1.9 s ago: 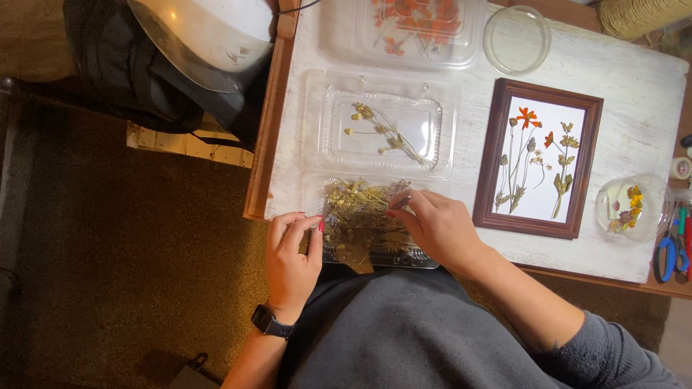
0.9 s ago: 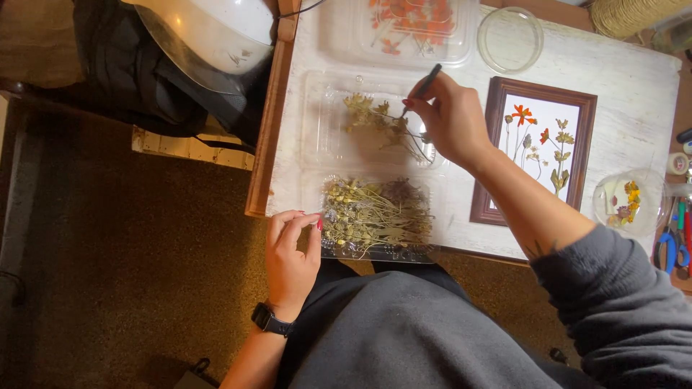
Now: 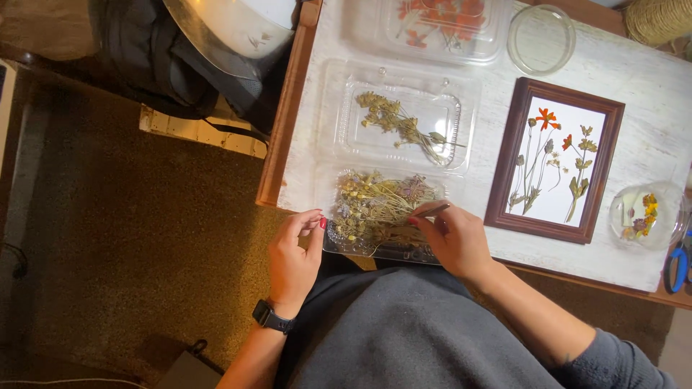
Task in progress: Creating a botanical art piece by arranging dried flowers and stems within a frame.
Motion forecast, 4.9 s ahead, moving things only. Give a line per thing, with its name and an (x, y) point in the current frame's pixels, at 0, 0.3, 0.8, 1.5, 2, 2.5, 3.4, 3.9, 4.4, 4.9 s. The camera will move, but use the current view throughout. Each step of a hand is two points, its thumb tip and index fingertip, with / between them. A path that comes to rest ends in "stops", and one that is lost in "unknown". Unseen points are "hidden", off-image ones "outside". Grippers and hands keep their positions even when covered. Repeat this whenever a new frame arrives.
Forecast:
curved metal tweezers: (426, 213) (416, 201) (428, 189) (457, 173) (437, 168) (456, 169) (484, 113) (463, 83) (540, 255) (551, 267)
dried poppy stem with pod and pale leaves: hidden hidden hidden hidden hidden (395, 212) (403, 258) (413, 265) (460, 259) (521, 270)
thin dried stem with small bud: hidden hidden hidden hidden hidden (417, 184) (435, 114) hidden hidden hidden
left hand: (322, 222)/(319, 212) (323, 224)/(319, 213) (320, 225)/(317, 216) (329, 229)/(327, 220) (370, 227)/(371, 210) (378, 228)/(378, 207) (392, 249)/(408, 254) (406, 258)/(421, 263) (446, 262)/(456, 250) (518, 262)/(502, 257)
right hand: (417, 220)/(420, 211) (411, 206)/(415, 200) (417, 198)/(419, 192) (443, 179)/(448, 176) (424, 179)/(430, 174) (449, 173)/(447, 174) (469, 114)/(468, 117) (449, 91)/(459, 88) (530, 260)/(528, 251) (544, 271)/(550, 262)

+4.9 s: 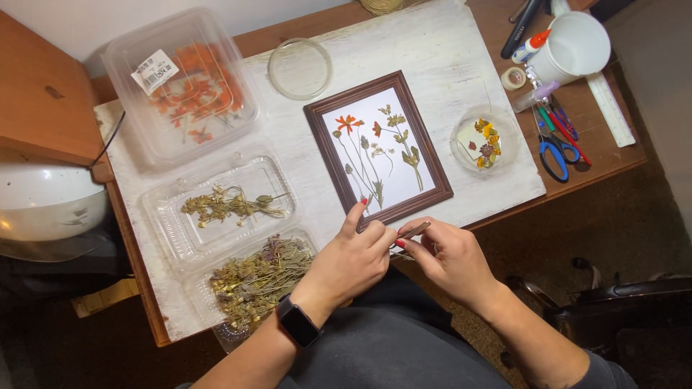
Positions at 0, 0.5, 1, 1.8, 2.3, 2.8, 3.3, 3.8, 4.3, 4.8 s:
curved metal tweezers: (408, 236) (425, 211) (413, 211) (446, 160) (433, 156) (425, 153) (425, 149) (424, 147) (423, 147) (438, 116)
dried poppy stem with pod and pale leaves: (389, 253) (404, 232) (401, 224) (414, 172) (403, 173) (399, 172) (398, 169) (396, 165) stops
left hand: (381, 248)/(372, 251) (392, 231)/(385, 235) (388, 224)/(384, 223) (385, 270)/(393, 249) (389, 252)/(395, 232) (404, 236)/(412, 208) (410, 247)/(410, 205) (412, 247)/(413, 205) (415, 246)/(413, 200) (417, 239)/(410, 190)
right hand: (404, 243)/(405, 231) (422, 217)/(423, 208) (411, 219)/(414, 211) (440, 167)/(437, 168) (427, 160)/(425, 163) (420, 157)/(419, 159) (419, 152)/(421, 155) (418, 150)/(419, 154) (418, 149)/(419, 153) (433, 122)/(435, 124)

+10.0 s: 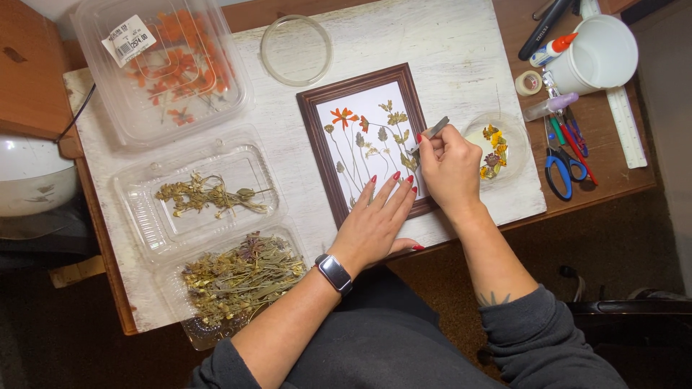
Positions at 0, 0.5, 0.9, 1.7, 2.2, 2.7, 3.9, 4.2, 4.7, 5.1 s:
curved metal tweezers: (429, 134) (435, 133) (443, 131) (439, 132) (436, 132) (448, 134) (451, 143) (425, 169) (406, 151) (330, 230)
left hand: (416, 247)/(410, 190) (421, 243)/(412, 184) (422, 243)/(408, 185) (421, 244)/(409, 186) (419, 248)/(407, 191) (415, 255)/(400, 193) (152, 353)/(140, 348) (138, 332)/(124, 321) (136, 315)/(121, 302) (163, 316)/(151, 307)
right hand: (423, 136)/(427, 138) (428, 134)/(432, 136) (434, 132)/(438, 133) (430, 134)/(433, 135) (429, 135)/(431, 136) (439, 136)/(442, 137) (437, 152)/(442, 145) (413, 177)/(420, 171) (397, 160)/(398, 153) (324, 238)/(323, 230)

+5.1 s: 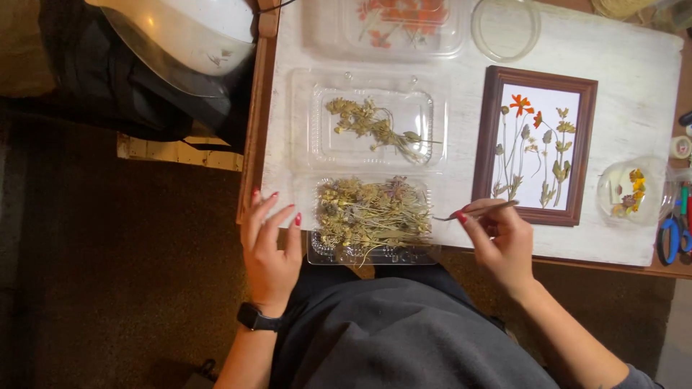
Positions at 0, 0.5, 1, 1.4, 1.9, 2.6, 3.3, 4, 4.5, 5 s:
curved metal tweezers: (478, 211) (398, 207) (412, 215) (406, 206) (433, 185) (448, 172) (418, 113) (438, 194) (438, 192) (449, 190)
dried stem with purple flower: hidden hidden hidden (364, 216) (384, 177) (393, 150) (371, 129) (362, 126) stops
dried sprig with long oval leaves: hidden hidden hidden hidden hidden hidden hidden (378, 221) (380, 220) (392, 210)
left hand: (293, 219)/(288, 205) (313, 230)/(310, 221) (308, 232)/(304, 222) (309, 231)/(307, 221) (310, 233)/(307, 224) (365, 241)/(360, 219) (293, 241)/(287, 232) (313, 231)/(310, 222) stops
right hand: (467, 216)/(469, 208) (395, 216)/(394, 207) (409, 223)/(406, 212) (398, 219)/(396, 209) (418, 197)/(415, 193) (438, 176)/(436, 176) (409, 126)/(412, 119) (435, 206)/(435, 197) (434, 208)/(434, 201) (445, 198)/(442, 202)

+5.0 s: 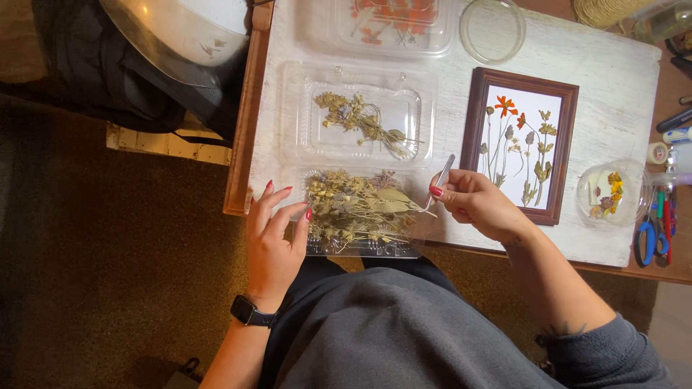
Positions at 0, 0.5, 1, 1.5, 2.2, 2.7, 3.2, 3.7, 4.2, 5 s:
curved metal tweezers: (440, 183) (449, 193) (484, 164) (476, 185) (446, 105) (428, 103) (456, 109) (443, 216) (439, 214) (464, 185)
dried sprig with long oval leaves: (385, 201) (389, 232) (392, 173) (397, 160) (376, 121) (365, 116) stops
dried sprig with pale leaf whorls: hidden hidden hidden hidden hidden hidden hidden (369, 214) (368, 204) (391, 164)
left hand: (307, 215)/(303, 206) (341, 220)/(317, 186) (355, 200)/(351, 184) (388, 155)/(389, 147) (323, 102)/(333, 95) (305, 94)/(314, 93) (264, 144)/(271, 135) (306, 204)/(305, 197) (314, 205)/(313, 198) (326, 209)/(325, 201)
right hand: (436, 190)/(434, 194) (443, 210)/(434, 205) (466, 179)/(465, 175) (460, 189)/(460, 186) (433, 117)/(436, 116) (418, 114)/(424, 110) (444, 121)/(450, 117) (440, 227)/(444, 217) (433, 222)/(435, 215) (447, 199)/(447, 194)

